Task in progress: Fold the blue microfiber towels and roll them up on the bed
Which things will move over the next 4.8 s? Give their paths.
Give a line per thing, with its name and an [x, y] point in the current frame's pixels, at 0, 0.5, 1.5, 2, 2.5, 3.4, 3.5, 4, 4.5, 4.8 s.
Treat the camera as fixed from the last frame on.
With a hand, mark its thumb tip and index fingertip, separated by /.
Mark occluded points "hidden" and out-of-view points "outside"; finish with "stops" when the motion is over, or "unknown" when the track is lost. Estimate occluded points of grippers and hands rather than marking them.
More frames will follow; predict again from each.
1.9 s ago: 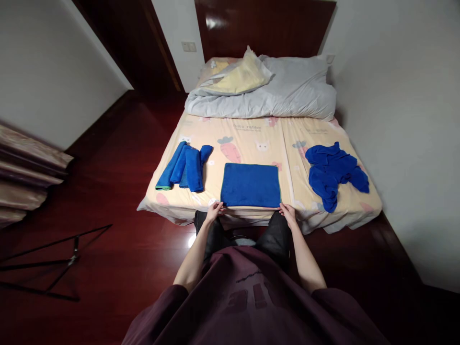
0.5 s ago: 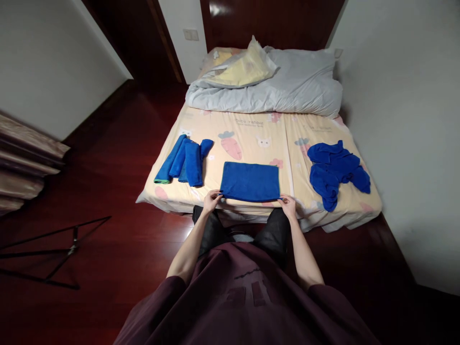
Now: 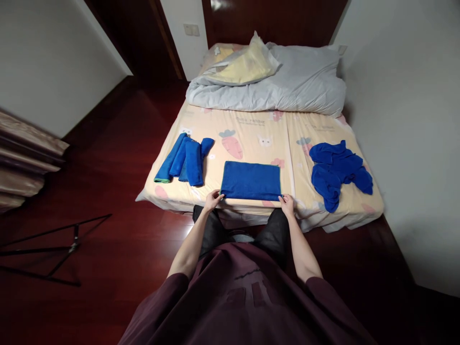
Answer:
right hand: [278, 196]/[282, 196] [279, 197]/[281, 198] [281, 198]/[282, 200] [281, 196]/[282, 196] [275, 206]/[272, 197] [281, 202]/[277, 196] [281, 202]/[277, 196] [280, 197]/[279, 196] [282, 192]/[281, 197] [281, 192]/[280, 196]

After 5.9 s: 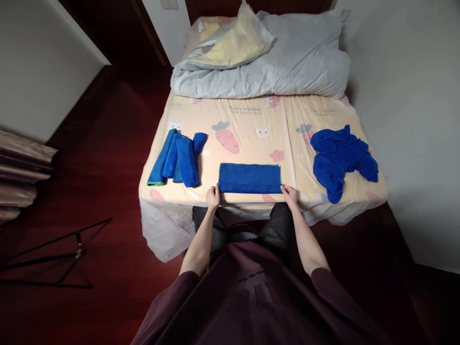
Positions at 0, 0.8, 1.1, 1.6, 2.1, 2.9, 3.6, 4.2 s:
left hand: [217, 186]/[218, 193] [219, 194]/[218, 189] [227, 197]/[231, 186] [225, 188]/[231, 182] [221, 186]/[222, 183] [217, 187]/[218, 191] [216, 191]/[215, 189] [222, 197]/[224, 188]
right hand: [281, 186]/[280, 189] [281, 191]/[281, 187] [273, 196]/[268, 188] [276, 190]/[268, 184] unknown

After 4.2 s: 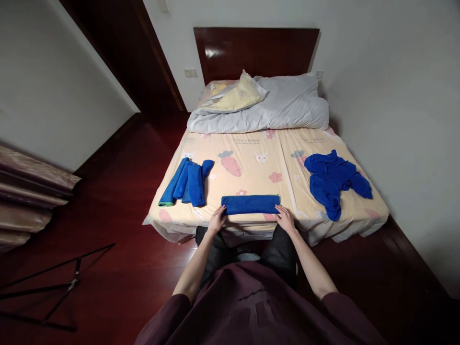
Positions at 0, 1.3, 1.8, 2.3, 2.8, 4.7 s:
left hand: [226, 216]/[228, 207] [222, 211]/[221, 209] [221, 208]/[220, 211] [220, 206]/[218, 209] [220, 207]/[218, 208] [235, 202]/[233, 204]
right hand: [277, 214]/[273, 207] [278, 212]/[278, 211] [279, 208]/[283, 213] [278, 208]/[281, 207] [277, 210]/[281, 209] [265, 213]/[261, 206]

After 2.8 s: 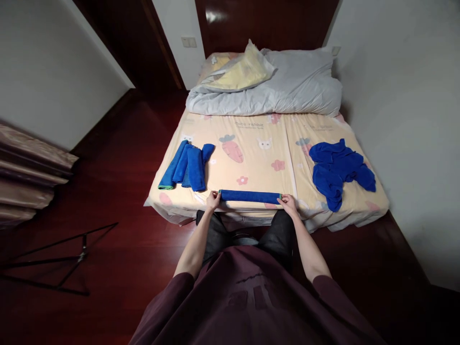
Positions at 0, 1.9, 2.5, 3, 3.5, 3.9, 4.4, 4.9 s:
blue microfiber towel with green trim: [249, 196] [241, 197] [239, 187] [211, 171] [196, 169] [194, 165] [194, 163] [193, 158]
left hand: [220, 193]/[218, 194] [236, 189]/[234, 191] [239, 168]/[238, 165] [224, 159]/[221, 155] [210, 161]/[208, 156] [207, 159]/[205, 154] [207, 160]/[206, 154] [205, 156]/[205, 152]
right hand: [278, 198]/[282, 197] [265, 201]/[262, 193] [256, 197]/[257, 192] [219, 183]/[221, 177] [194, 175]/[200, 169] [188, 174]/[194, 166] [188, 172]/[196, 167] [191, 171]/[200, 168]

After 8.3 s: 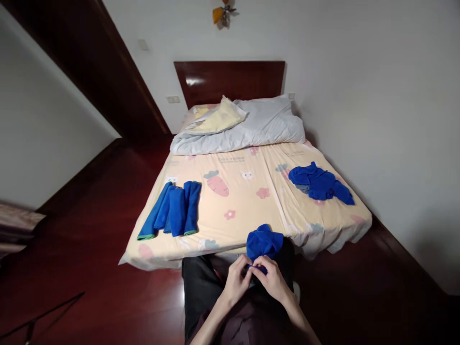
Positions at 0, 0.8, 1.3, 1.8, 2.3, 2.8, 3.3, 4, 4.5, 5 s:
blue microfiber towel: [263, 245] [232, 272] [213, 262] [246, 254] [258, 257] [239, 256] [250, 259] [253, 191] [255, 204] [254, 216]
left hand: [252, 268]/[254, 268] [183, 264]/[192, 264] [128, 286]/[140, 268] [160, 280]/[170, 260] [170, 270]/[176, 268] [148, 265]/[153, 264] [156, 262]/[166, 260] [166, 183]/[169, 183] [197, 228]/[203, 224] [198, 245]/[199, 246]
right hand: [252, 267]/[253, 271] [259, 265]/[251, 263] [284, 243]/[280, 239] [331, 236]/[322, 229] [358, 244]/[345, 233] [328, 223]/[328, 222] [340, 244]/[339, 244] [336, 177]/[336, 175] [316, 210]/[315, 208] [311, 229]/[309, 229]

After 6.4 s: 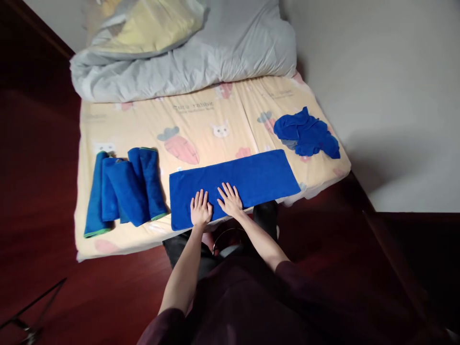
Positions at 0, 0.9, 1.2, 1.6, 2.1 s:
blue microfiber towel: [234, 186] [237, 185] [241, 183] stops
left hand: [209, 204]/[207, 192] [209, 203]/[208, 191] [214, 199]/[209, 189] [254, 188]/[252, 176] [196, 197]/[188, 187]
right hand: [218, 200]/[218, 187] [279, 176]/[282, 168] stops

